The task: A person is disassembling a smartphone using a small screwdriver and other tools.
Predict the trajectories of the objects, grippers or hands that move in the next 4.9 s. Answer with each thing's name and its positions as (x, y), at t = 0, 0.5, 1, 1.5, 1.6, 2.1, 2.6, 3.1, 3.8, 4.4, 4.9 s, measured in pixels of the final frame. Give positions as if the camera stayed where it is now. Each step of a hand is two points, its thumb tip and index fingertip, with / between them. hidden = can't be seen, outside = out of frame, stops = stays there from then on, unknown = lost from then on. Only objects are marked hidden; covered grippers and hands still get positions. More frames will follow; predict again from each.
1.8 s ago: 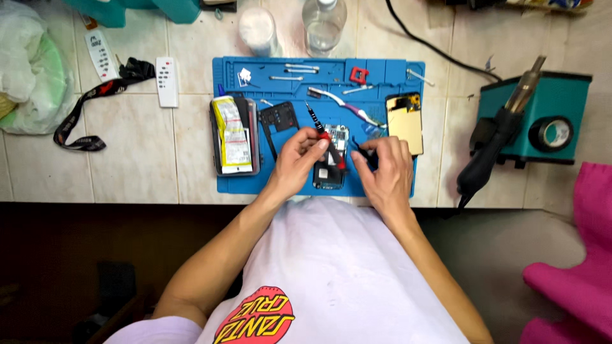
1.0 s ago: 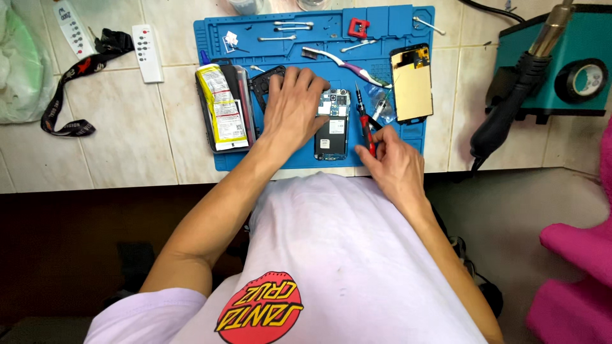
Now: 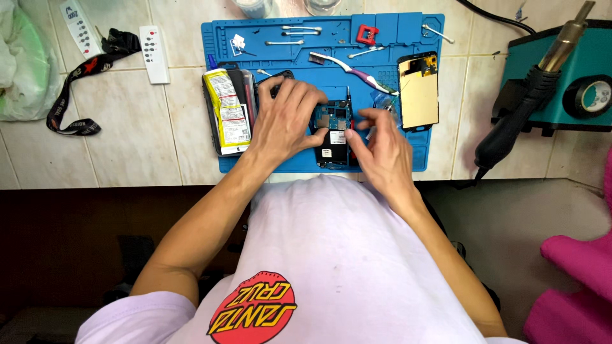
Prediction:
blue phone motherboard: (334, 116) (334, 117) (335, 117) (331, 113) (332, 110) (305, 94) (317, 100) (348, 121) (359, 138) (359, 114) (347, 123)
opened phone chassis: (334, 137) (333, 137) (333, 139) (332, 136) (332, 134) (324, 131) (316, 131) stops
left hand: (321, 125)/(323, 101) (322, 125)/(324, 101) (324, 124)/(327, 98) (323, 117)/(325, 88) (323, 117)/(321, 86) (304, 110)/(278, 72) (316, 115)/(292, 76) (336, 132)/(329, 93) (333, 135)/(336, 112) (331, 123)/(328, 118) (344, 129)/(333, 128)
right hand: (350, 131)/(362, 113) (358, 123)/(348, 124) (357, 128)/(349, 123) (352, 130)/(352, 115) (352, 126)/(352, 109) (356, 132)/(351, 105) (355, 136)/(355, 109) (372, 118)/(366, 116) (391, 129)/(385, 134) (381, 121)/(392, 99) (361, 108)/(363, 101)

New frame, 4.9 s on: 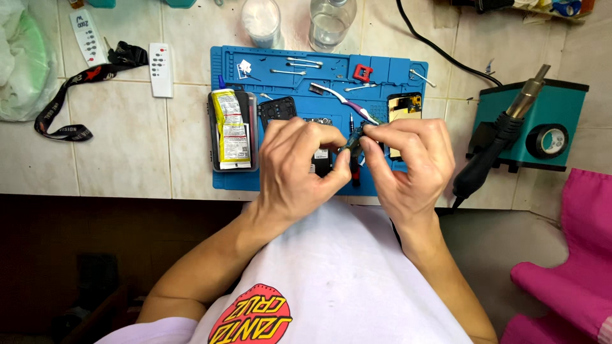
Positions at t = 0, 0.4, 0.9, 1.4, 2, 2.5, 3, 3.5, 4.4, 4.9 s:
blue phone motherboard: (352, 145) (362, 142) (357, 144) (369, 140) (328, 153) (329, 154) (326, 155) (326, 157) (322, 151) (314, 154)
tiny dark phone component: hidden hidden hidden hidden hidden hidden hidden hidden (329, 173) (382, 141)
left hand: (349, 150)/(341, 149) (351, 148)/(343, 144) (345, 142)/(346, 135) (276, 122)/(261, 96) (283, 134)/(342, 114) (316, 140)/(353, 119) (319, 129)/(347, 109) (325, 132)/(346, 111) (311, 118)/(342, 106) (329, 130)/(334, 133)
right hand: (364, 132)/(368, 127) (364, 128)/(370, 123) (366, 136)/(366, 127) (390, 136)/(390, 127) (351, 156)/(348, 149) (339, 173)/(344, 166) (336, 169)/(338, 165) (332, 173)/(333, 165) (334, 173)/(337, 168) (382, 144)/(384, 136)

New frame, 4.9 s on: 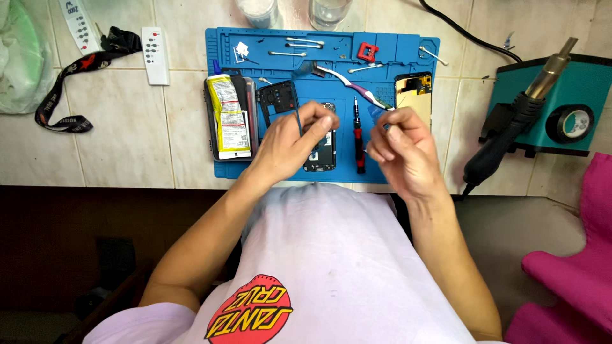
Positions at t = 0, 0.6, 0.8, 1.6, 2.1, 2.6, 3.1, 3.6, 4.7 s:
blue phone motherboard: (311, 145) (312, 147) (314, 155) (325, 157) stops
tiny dark phone component: (387, 127) (369, 127) (368, 128) (351, 140) (351, 145) (350, 141) (347, 144) (347, 143) hidden
left hand: (330, 116)/(337, 119) (323, 136)/(326, 133) (320, 140)/(322, 133) (346, 143)/(352, 129) (348, 142)/(353, 136) (350, 144)/(347, 139) (347, 140)/(347, 144) (344, 138)/(346, 138) (319, 142)/(322, 129)
right hand: (388, 130)/(389, 121) (372, 129)/(368, 117) (370, 130)/(367, 120) (354, 144)/(358, 135) (356, 145)/(358, 138) (351, 147)/(357, 138) (343, 152)/(352, 136) (344, 150)/(353, 134) (346, 140)/(346, 137)

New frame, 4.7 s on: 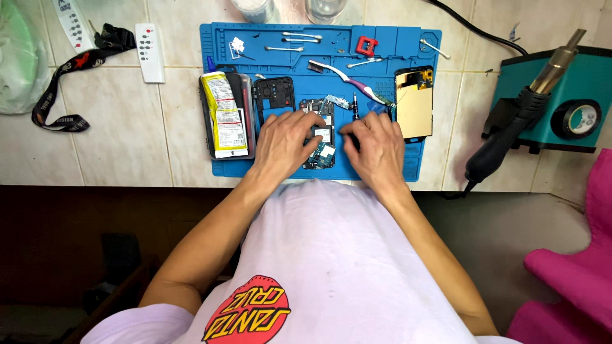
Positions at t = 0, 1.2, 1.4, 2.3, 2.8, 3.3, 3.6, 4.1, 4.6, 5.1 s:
black tweezers: hidden (388, 138) (391, 128) (378, 152) (424, 153) (429, 148) (437, 145) (447, 142) (438, 144) (406, 136)
phone screen with gold backing: (414, 103) (414, 103) (414, 103) (414, 103) (414, 103) (414, 103) (416, 104) (420, 105) (399, 103) (364, 105)
left hand: (319, 139)/(321, 126) (337, 161)/(335, 153) (336, 158)/(334, 150) (342, 164)/(346, 153) (370, 163)/(376, 142) (401, 170)/(404, 140) (400, 168)/(401, 141) (399, 167)/(402, 143) (384, 147)/(381, 146) (351, 141)/(348, 149)
right hand: (346, 137)/(345, 134) (391, 152)/(399, 151) (399, 146)/(404, 146) (377, 156)/(379, 160) (413, 148)/(430, 135) (415, 146)/(434, 128) (421, 139)/(431, 127) (428, 136)/(432, 141) (417, 141)/(422, 140) (387, 136)/(387, 141)

